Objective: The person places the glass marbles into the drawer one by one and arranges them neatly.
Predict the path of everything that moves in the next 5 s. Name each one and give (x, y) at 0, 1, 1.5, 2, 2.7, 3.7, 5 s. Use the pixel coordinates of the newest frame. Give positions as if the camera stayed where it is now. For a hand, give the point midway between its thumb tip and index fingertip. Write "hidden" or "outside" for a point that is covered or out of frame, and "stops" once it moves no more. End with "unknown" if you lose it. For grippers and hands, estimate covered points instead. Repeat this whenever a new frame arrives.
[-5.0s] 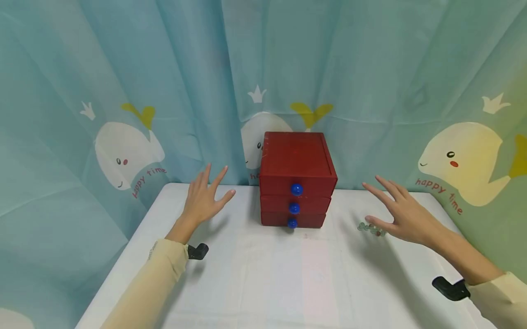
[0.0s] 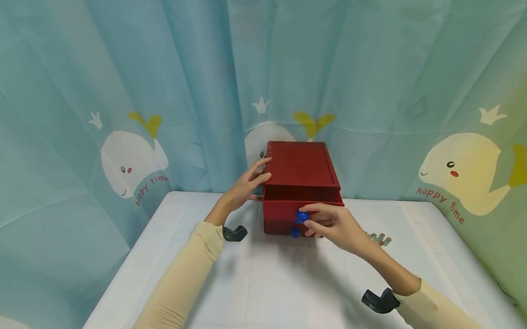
red drawer with blue knob: (303, 206) (303, 218) (304, 224) stops
right hand: (304, 221) (306, 248) (306, 260) (307, 261) (308, 260) (369, 244) (391, 229)

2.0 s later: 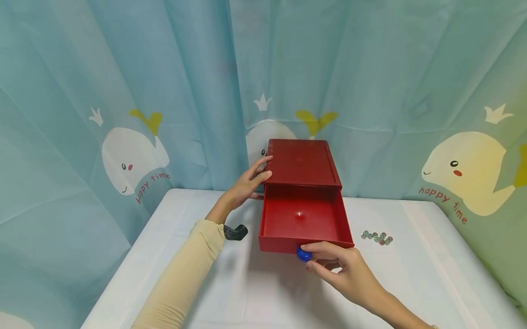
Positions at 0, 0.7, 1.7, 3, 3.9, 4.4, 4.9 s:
right hand: (307, 260) (308, 259) (370, 244) (393, 228) (392, 242) stops

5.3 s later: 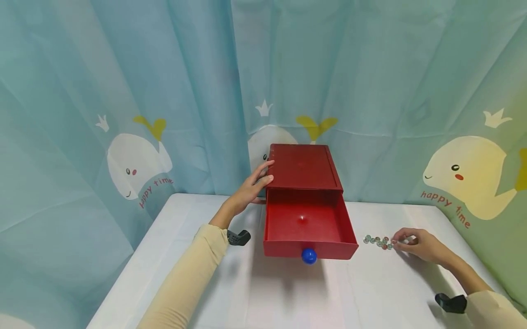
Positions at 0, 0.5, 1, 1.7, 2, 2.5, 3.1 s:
glass marble: (394, 242) (398, 239) (402, 224) (400, 193) (404, 182) (395, 174) (361, 168)
right hand: (395, 246) (401, 243) (405, 228) (405, 199) (408, 188) (400, 179) (364, 174)

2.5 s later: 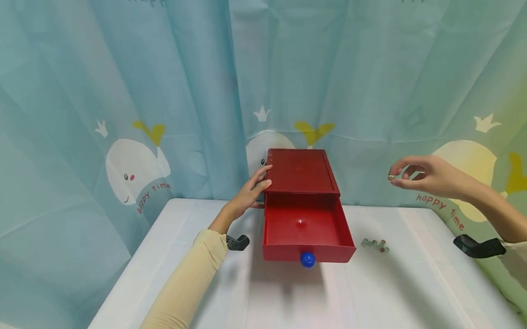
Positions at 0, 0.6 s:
glass marble: (390, 177) (357, 172)
right hand: (395, 182) (360, 178)

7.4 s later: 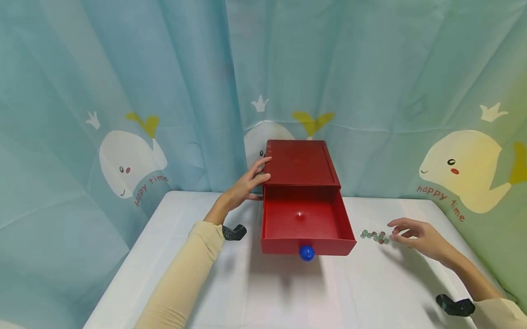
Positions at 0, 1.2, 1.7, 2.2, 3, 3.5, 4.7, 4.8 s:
glass marble: (386, 241) (386, 240) (386, 240) (386, 240) (387, 239) (395, 229) (389, 173) (387, 170)
right hand: (392, 233) (388, 244) (388, 244) (388, 244) (390, 243) (397, 231) (392, 178) (390, 175)

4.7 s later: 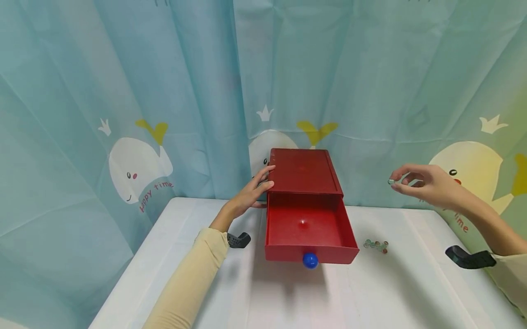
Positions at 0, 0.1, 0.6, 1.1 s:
glass marble: (391, 182) (389, 179) (374, 171) (348, 173)
right hand: (395, 188) (392, 184) (379, 176) (352, 176)

